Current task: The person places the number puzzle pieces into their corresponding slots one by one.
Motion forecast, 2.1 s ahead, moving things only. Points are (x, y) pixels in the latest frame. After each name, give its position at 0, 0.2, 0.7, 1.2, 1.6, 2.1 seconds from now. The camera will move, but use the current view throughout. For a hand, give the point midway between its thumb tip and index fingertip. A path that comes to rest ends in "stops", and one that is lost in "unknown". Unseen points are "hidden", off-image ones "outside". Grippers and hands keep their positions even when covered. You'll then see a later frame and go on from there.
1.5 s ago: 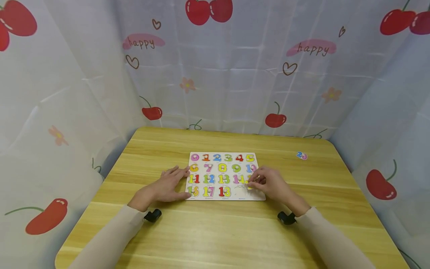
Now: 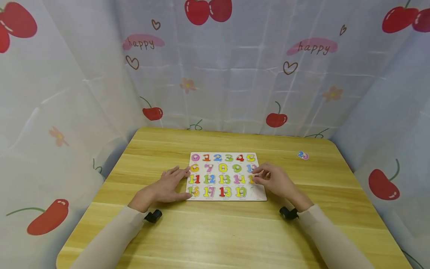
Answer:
blue-pink number 20 puzzle piece: (303, 155) (303, 155) (303, 155) (302, 154) (301, 156) (286, 162)
right hand: (255, 178) (268, 168) (299, 155) (304, 154) (304, 155) (289, 162)

